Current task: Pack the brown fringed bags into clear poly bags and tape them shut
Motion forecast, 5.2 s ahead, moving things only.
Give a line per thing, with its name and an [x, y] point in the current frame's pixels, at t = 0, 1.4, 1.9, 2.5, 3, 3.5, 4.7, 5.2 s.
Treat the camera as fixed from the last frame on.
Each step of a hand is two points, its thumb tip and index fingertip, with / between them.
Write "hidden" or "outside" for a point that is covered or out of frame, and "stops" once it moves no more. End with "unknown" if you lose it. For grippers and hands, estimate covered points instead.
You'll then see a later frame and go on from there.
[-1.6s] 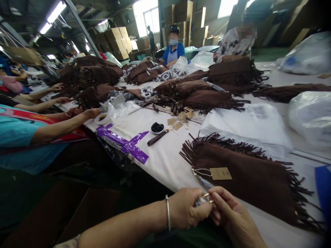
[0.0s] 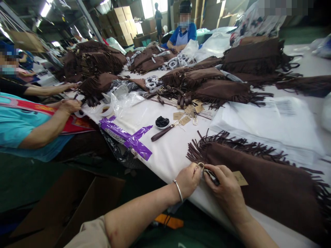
brown fringed bag: [261, 186] [261, 185] [260, 186] [262, 187] [266, 192] [266, 190] [251, 177] [248, 177]
plastic-wrapped strap with metal clasp: [200, 169] [203, 173] [202, 172] [202, 179] [194, 206] [224, 206] [200, 184] hidden
left hand: [202, 168]/[202, 174] [210, 173]/[208, 180] [208, 174]/[205, 178] [211, 182]/[208, 185] [201, 178]/[205, 182] [206, 190]/[205, 196] [199, 144]/[200, 142] [236, 187]/[239, 165]
right hand: [207, 175]/[205, 167] [211, 173]/[212, 171] [211, 175]/[211, 173] [211, 175]/[210, 170] [217, 201]/[212, 186] [243, 227]/[230, 209] [218, 192]/[203, 176] [252, 207]/[251, 186]

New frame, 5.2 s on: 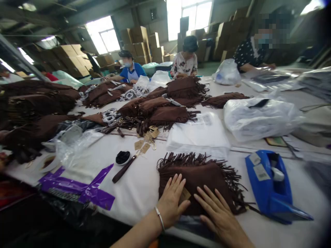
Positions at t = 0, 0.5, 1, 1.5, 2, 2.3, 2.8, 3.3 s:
brown fringed bag: [197, 187] [198, 186] [202, 197] [196, 197] [194, 192] [194, 186] [191, 183] [189, 182]
left hand: [189, 203]/[187, 180] [215, 207]/[225, 200] [213, 226]/[226, 219] [176, 190]/[178, 196] [166, 165]/[165, 173] [171, 163]/[174, 165] [183, 163]/[190, 164] [170, 180]/[177, 183]

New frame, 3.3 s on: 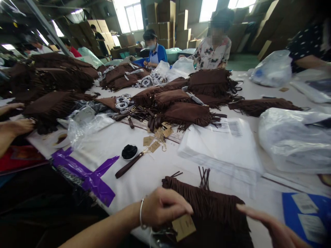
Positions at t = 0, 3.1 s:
brown fringed bag: [207, 217] [192, 188]
left hand: [181, 206]/[189, 211] [214, 158]/[207, 154]

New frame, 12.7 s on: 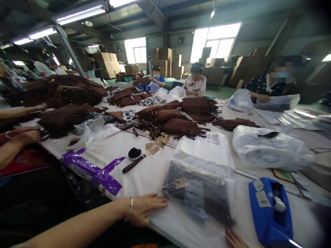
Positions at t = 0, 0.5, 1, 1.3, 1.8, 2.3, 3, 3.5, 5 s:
brown fringed bag: [199, 193] [200, 194] [199, 205] [202, 206] [202, 207] [199, 196] [199, 197] [201, 204] [199, 200]
clear poly bag: [197, 200] [199, 200] [198, 213] [202, 214] [201, 213] [197, 201] [198, 203] [200, 212] [197, 207]
piece of clear tape: hidden hidden hidden hidden hidden hidden [290, 229] hidden [178, 192]
left hand: [148, 223]/[167, 205] [160, 214]/[170, 208] [163, 182]/[161, 184] [197, 214]/[190, 205] [198, 205]/[193, 202] [197, 199]/[193, 201] [197, 199]/[193, 201] [197, 200]/[194, 202] [176, 195]/[175, 195]

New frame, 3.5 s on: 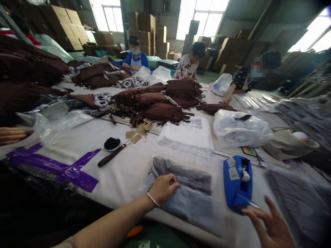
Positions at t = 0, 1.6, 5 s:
left hand: [179, 184]/[176, 186] [158, 183]/[158, 183] [168, 108]/[167, 106]

